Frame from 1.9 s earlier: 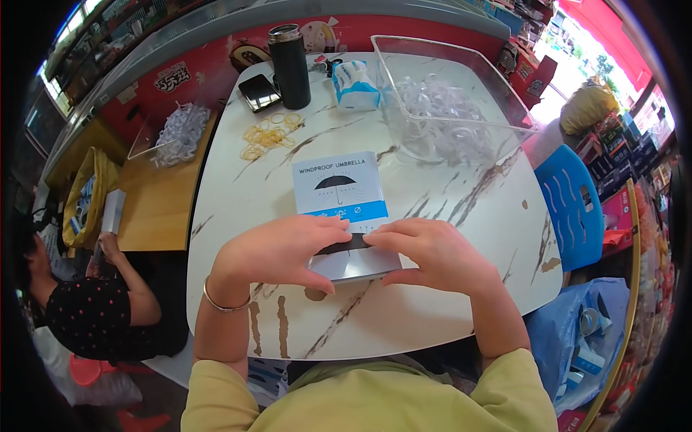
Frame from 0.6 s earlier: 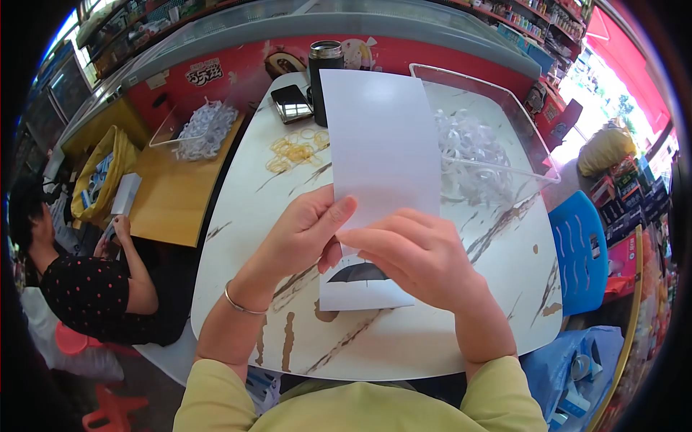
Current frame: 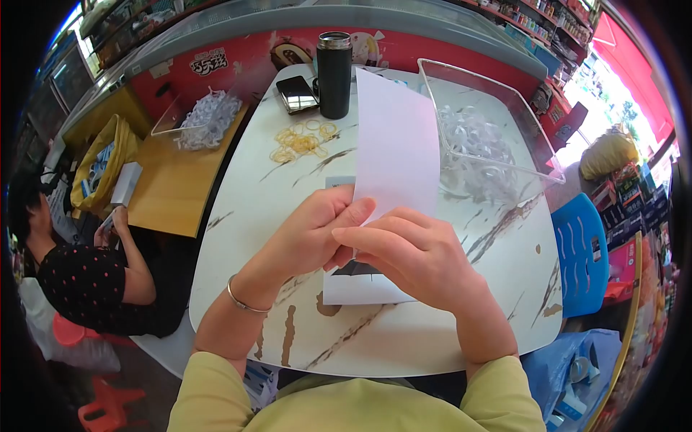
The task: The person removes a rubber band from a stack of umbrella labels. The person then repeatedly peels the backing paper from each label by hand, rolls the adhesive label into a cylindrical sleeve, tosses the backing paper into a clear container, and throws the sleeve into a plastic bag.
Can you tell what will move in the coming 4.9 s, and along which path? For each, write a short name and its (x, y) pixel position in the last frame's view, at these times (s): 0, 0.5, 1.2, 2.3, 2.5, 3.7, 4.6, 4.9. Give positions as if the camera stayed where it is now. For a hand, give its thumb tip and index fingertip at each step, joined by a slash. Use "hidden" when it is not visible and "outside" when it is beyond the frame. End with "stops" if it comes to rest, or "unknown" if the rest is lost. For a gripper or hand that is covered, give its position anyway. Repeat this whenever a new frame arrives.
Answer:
umbrella label sheet (first): (396, 164) (397, 167) (396, 168) (397, 227) (401, 247) (414, 236) (430, 221) (434, 224)
left hand: (370, 196)/(384, 219) (369, 196)/(369, 226) (368, 198)/(380, 220) (342, 176)/(386, 166) (309, 148)/(387, 168) (379, 245)/(419, 228) (384, 209)/(396, 201) (390, 226)/(399, 217)
right hand: (363, 256)/(346, 234) (361, 257)/(348, 230) (372, 246)/(360, 233) (442, 272)/(436, 262) (436, 295)/(435, 287) (438, 257)/(450, 229) (457, 238)/(464, 224) (456, 238)/(465, 224)

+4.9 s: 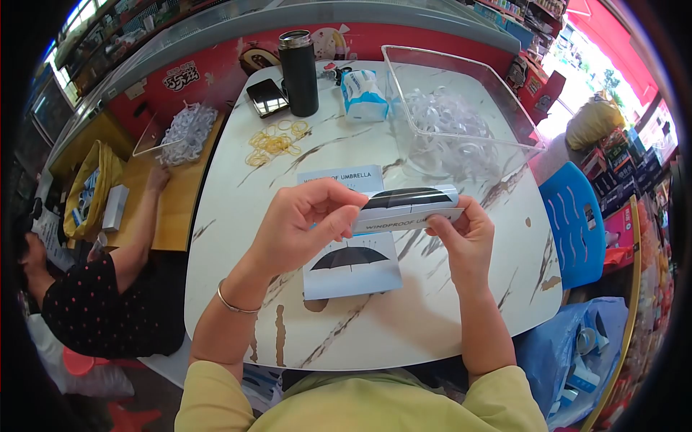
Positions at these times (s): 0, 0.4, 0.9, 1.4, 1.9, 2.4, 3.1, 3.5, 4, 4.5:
umbrella label sheet (first): (404, 207) (405, 210) (404, 209) (399, 209) (397, 210) (396, 212) (396, 211) (387, 201) (389, 209) (394, 208)
right hand: (430, 218)/(438, 204) (429, 220)/(438, 205) (428, 221)/(438, 205) (434, 215)/(436, 205) (433, 216)/(435, 209) (431, 216)/(435, 211) (431, 218)/(435, 213) (432, 215)/(437, 208) (444, 204)/(438, 200) (452, 200)/(439, 199)

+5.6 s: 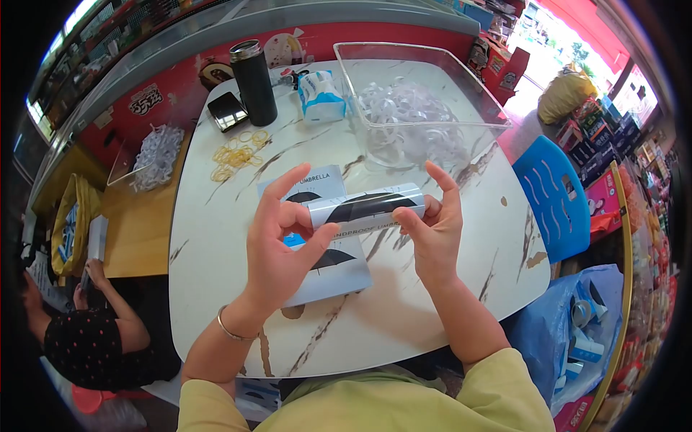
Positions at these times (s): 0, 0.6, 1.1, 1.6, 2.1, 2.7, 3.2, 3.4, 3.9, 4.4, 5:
umbrella label sheet (first): (367, 210) (364, 204) (381, 209) (576, 366) (576, 366) (576, 366) (576, 366) hidden hidden hidden hidden
umbrella label sheet (second): (322, 244) (322, 244) (322, 244) (322, 244) (322, 244) (322, 244) (309, 228) (312, 231) (316, 226) (319, 232) (326, 223)
left hand: (326, 230)/(301, 168) (328, 233)/(314, 178) (317, 263)/(314, 188) (325, 320)/(342, 256) (314, 309)/(316, 252) (309, 310)/(310, 256) (276, 296)/(300, 252) (279, 276)/(300, 257) (276, 243)/(289, 238) (272, 253)/(277, 236) (255, 230)/(263, 212)
right hand: (395, 209)/(427, 167) (392, 212)/(429, 160) (468, 225)/(476, 191) (592, 226)/(573, 184) (375, 302)/(359, 260) (361, 289)/(349, 263) (372, 237)/(368, 233) (383, 236)/(377, 234) (372, 249)/(360, 239) (367, 251)/(365, 239) (395, 239)/(381, 228)

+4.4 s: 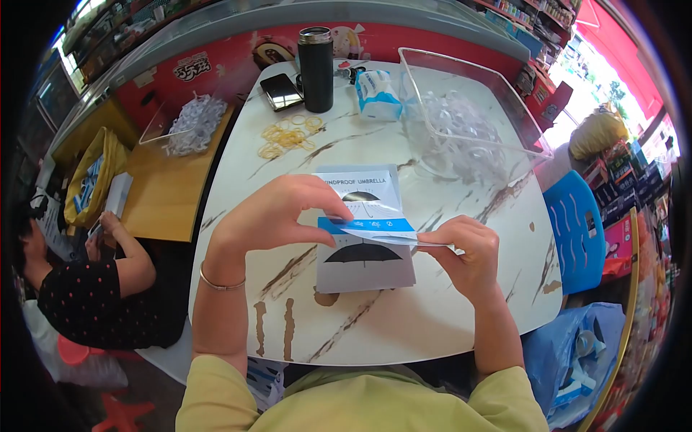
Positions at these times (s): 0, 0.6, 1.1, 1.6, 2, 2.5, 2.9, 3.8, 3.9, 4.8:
umbrella label sheet (second): (373, 225) (381, 217) (385, 223) (386, 222) (382, 218) (373, 192) (393, 131) (378, 139) (380, 138) (389, 158)
umbrella label sheet (third): hidden hidden hidden (343, 222) (363, 248) (361, 259) stops
left hand: (335, 236)/(345, 220) (318, 211)/(331, 194) (313, 213)/(325, 194) (322, 192)/(330, 180) (327, 177)/(329, 168) (339, 197)/(340, 185) (355, 200)/(355, 214) (344, 180)/(362, 198) (346, 181)/(358, 204) (354, 194)/(360, 223)
right hand: (423, 249)/(426, 237) (449, 241)/(442, 229) (448, 242)/(440, 231) (443, 246)/(439, 234) (419, 278)/(430, 232) (470, 208)/(480, 196) (460, 148)/(506, 119) (346, 244)/(330, 218) (346, 245)/(331, 221) (342, 246)/(324, 228)

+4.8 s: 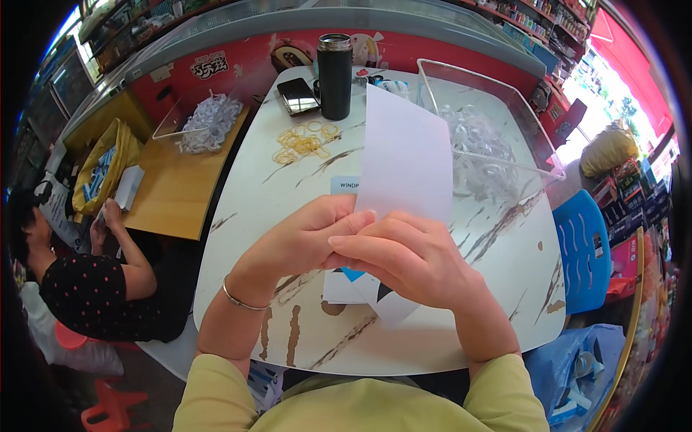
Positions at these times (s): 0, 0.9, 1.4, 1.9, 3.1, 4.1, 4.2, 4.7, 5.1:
umbrella label sheet (second): (405, 173) (280, 101) (364, 142) (417, 254) (433, 216) stops
left hand: (372, 211)/(375, 240) (233, 125)/(252, 135) (330, 179)/(355, 178) (361, 208)/(408, 214) (385, 208)/(386, 185) (390, 225)/(396, 214) (387, 224)/(394, 213) (383, 220)/(392, 211) (379, 218)/(389, 210)
right hand: (356, 262)/(340, 245) (527, 89)/(523, 76) (456, 168)/(457, 127) (427, 273)/(432, 252) (452, 231)/(457, 219) (453, 231)/(461, 217) (455, 230)/(460, 216) stops

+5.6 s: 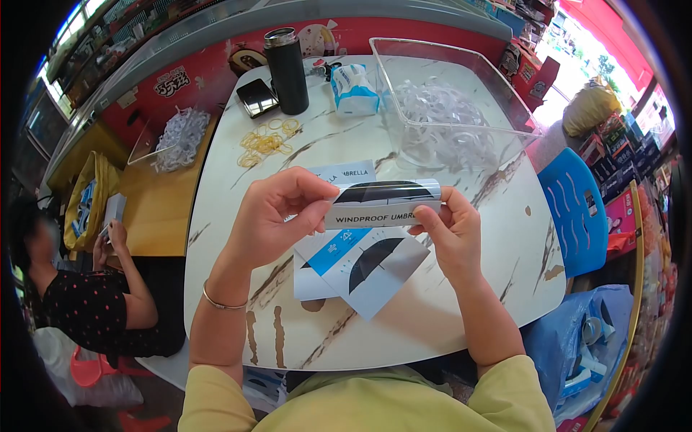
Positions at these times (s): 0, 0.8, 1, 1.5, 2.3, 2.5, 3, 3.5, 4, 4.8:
umbrella label sheet (second): (383, 203) (386, 190) (392, 189) (406, 204) (457, 230) (591, 269) (627, 321) hidden hidden hidden
umbrella label sheet (third): (344, 246) (344, 246) (344, 246) (344, 246) (344, 246) (344, 246) (353, 242) (348, 191) (373, 135) (355, 137)
left hand: (322, 206)/(333, 196) (325, 207)/(333, 199) (333, 206)/(335, 189) (365, 234)/(363, 206) (360, 265)/(359, 197) (354, 332)/(387, 253) (352, 317)/(384, 268) (325, 222)/(333, 218) (320, 200)/(332, 212) (311, 191)/(323, 226)
right hand: (419, 206)/(417, 198) (422, 202)/(424, 192) (421, 206)/(427, 190) (407, 216)/(455, 164) (501, 229)/(514, 196) (616, 255)/(618, 224) (568, 234)/(554, 191) (414, 196)/(412, 182) (409, 159)/(431, 116) (326, 237)/(307, 213)

